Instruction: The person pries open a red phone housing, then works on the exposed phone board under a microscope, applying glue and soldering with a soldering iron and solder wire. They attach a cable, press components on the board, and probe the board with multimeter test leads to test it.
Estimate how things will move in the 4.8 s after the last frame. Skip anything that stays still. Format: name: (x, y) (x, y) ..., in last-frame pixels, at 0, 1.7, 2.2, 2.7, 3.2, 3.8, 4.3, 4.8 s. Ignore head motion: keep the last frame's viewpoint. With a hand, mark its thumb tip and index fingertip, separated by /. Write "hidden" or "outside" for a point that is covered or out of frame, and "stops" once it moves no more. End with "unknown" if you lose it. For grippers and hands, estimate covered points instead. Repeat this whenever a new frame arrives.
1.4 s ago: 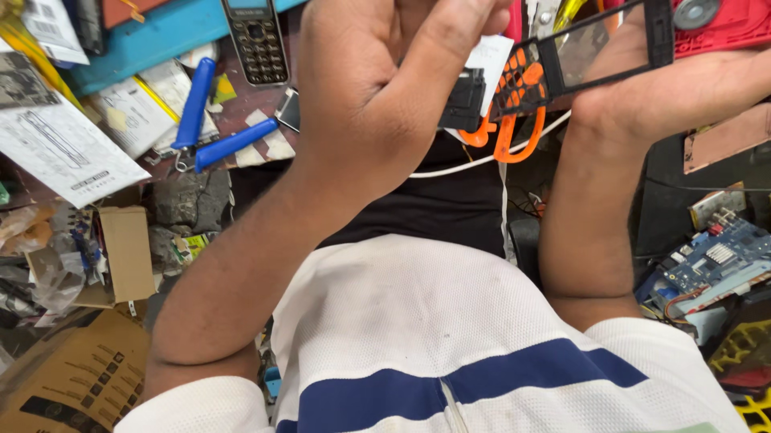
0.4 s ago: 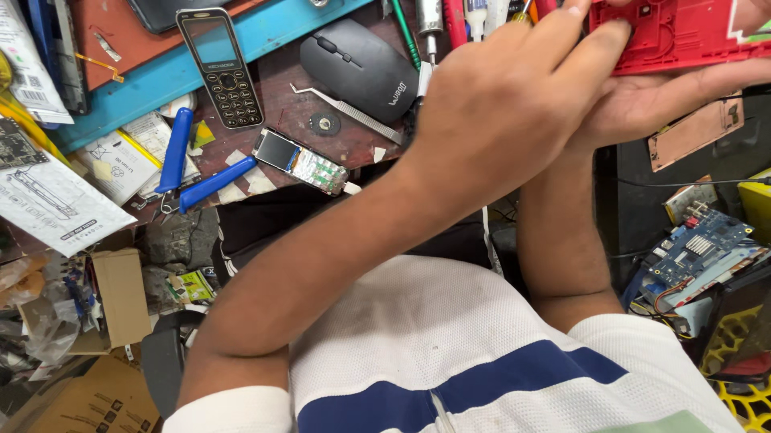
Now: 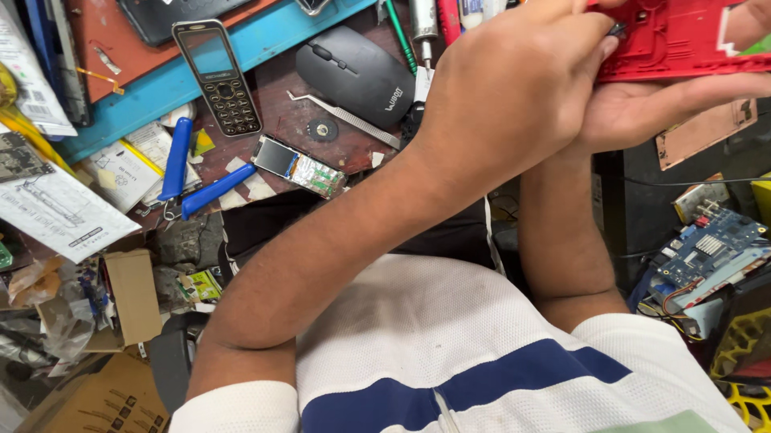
red phone housing: (687, 38) hidden hidden hidden hidden hidden outside outside
small round speaker: (617, 29) hidden (498, 150) (612, 90) hidden hidden hidden hidden
left hand: (599, 53)/(593, 40) (442, 140)/(461, 142) (436, 164)/(458, 157) (441, 252)/(439, 250) (414, 177)/(424, 167) (456, 255)/(451, 253) (443, 312)/(419, 315) (473, 276)/(453, 270)
right hand: (740, 88)/(770, 19) (573, 12)/outside (472, 158)/(494, 111) (622, 126)/(612, 101) (443, 186)/(448, 170) (452, 208)/(448, 219) outside unknown

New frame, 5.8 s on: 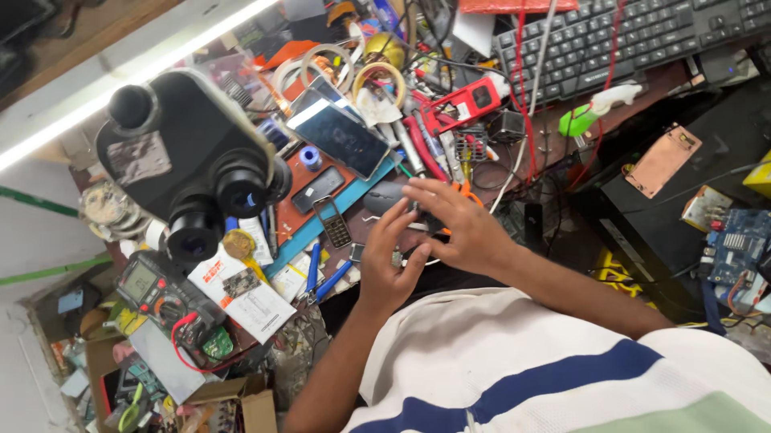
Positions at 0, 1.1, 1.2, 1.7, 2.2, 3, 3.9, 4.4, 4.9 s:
left hand: (426, 246)/(412, 215) (532, 257)/(517, 187) (523, 253)/(525, 192) (486, 252)/(489, 205) (413, 272)/(398, 237) (290, 287)/(258, 267) (228, 203)/(174, 165) unknown
right hand: (420, 241)/(406, 190) (501, 227)/(509, 185) (493, 223)/(504, 180) (482, 235)/(498, 189) (427, 258)/(425, 222) (343, 232)/(329, 201) (285, 150)/(262, 92) (273, 167)/(249, 100) (289, 165)/(262, 98)

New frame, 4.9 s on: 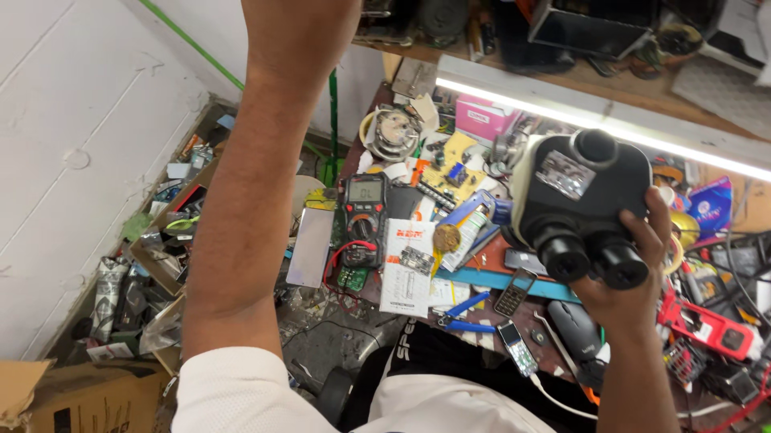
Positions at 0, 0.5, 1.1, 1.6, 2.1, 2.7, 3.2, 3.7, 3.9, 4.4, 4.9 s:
black cardboard box: (593, 24) (593, 24) (593, 24) (593, 24) (593, 24) (593, 24) hidden hidden hidden outside outside
right hand: (567, 256)/(627, 215) (565, 260)/(631, 221) (614, 143)/(633, 111) (601, 45)/(631, 23) (554, 54)/(600, 36) (632, 140)/(626, 126) (606, 142)/(616, 112) (589, 158)/(598, 141) (590, 158)/(596, 150) (570, 158)/(574, 145) (571, 142)/(576, 133)

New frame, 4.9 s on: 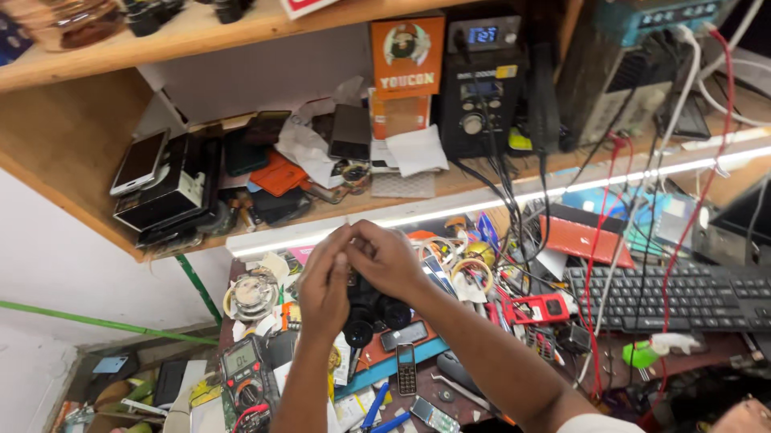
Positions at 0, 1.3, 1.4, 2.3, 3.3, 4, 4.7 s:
left hand: (347, 253)/(352, 230) (342, 258)/(348, 241) (341, 258)/(347, 240) (340, 261)/(346, 243) (353, 273)/(358, 261) outside/(496, 411) outside
right hand: (347, 247)/(349, 240) (342, 252)/(346, 244) (342, 253)/(346, 245) (342, 257)/(347, 250) (468, 336)/(470, 328) outside/(496, 400) outside

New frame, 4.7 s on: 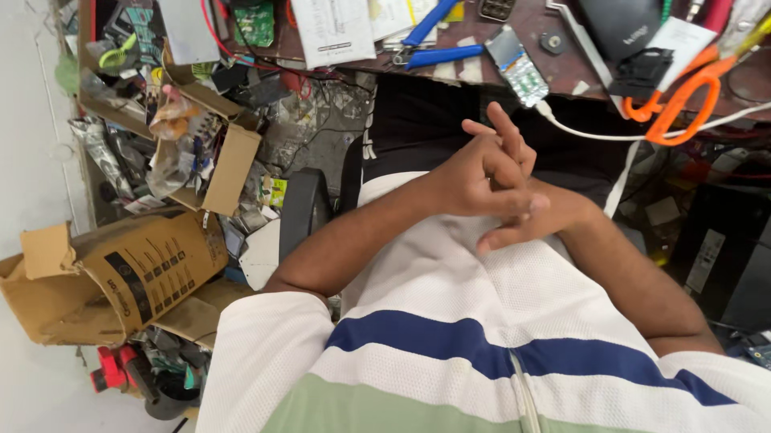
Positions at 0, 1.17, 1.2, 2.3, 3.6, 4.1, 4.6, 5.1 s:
left hand: (533, 208)/(514, 209) (484, 185)/(501, 149) (486, 184)/(503, 151) (491, 166)/(480, 146) outside outside outside (399, 35)/(421, 11)
right hand: (482, 251)/(484, 140) (424, 171)/(420, 115) (425, 172)/(419, 118) (453, 144)/(417, 85) (368, 121)/(360, 111) (373, 94)/(365, 81) (383, 99)/(376, 86) (453, 118)/(446, 94)

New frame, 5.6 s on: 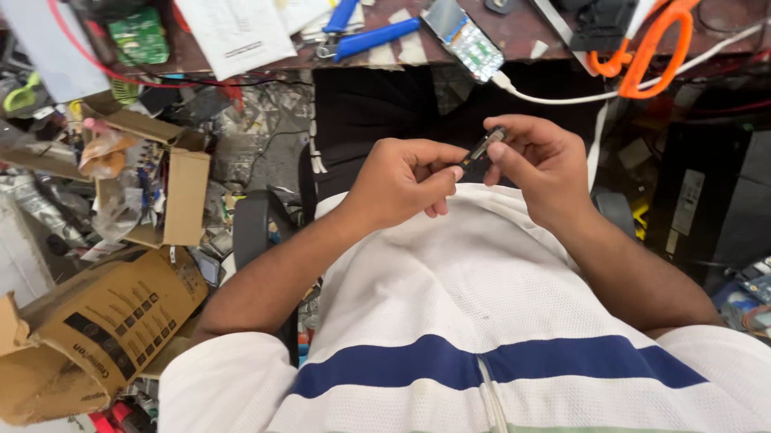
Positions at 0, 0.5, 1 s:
narrow black phone speaker module: (483, 147) (495, 161) (495, 172)
left hand: (456, 173)/(470, 166) (477, 200)/(486, 198) (481, 178)/(501, 175)
right hand: (496, 148)/(491, 123) (510, 150)/(502, 129) (511, 161)/(504, 139)

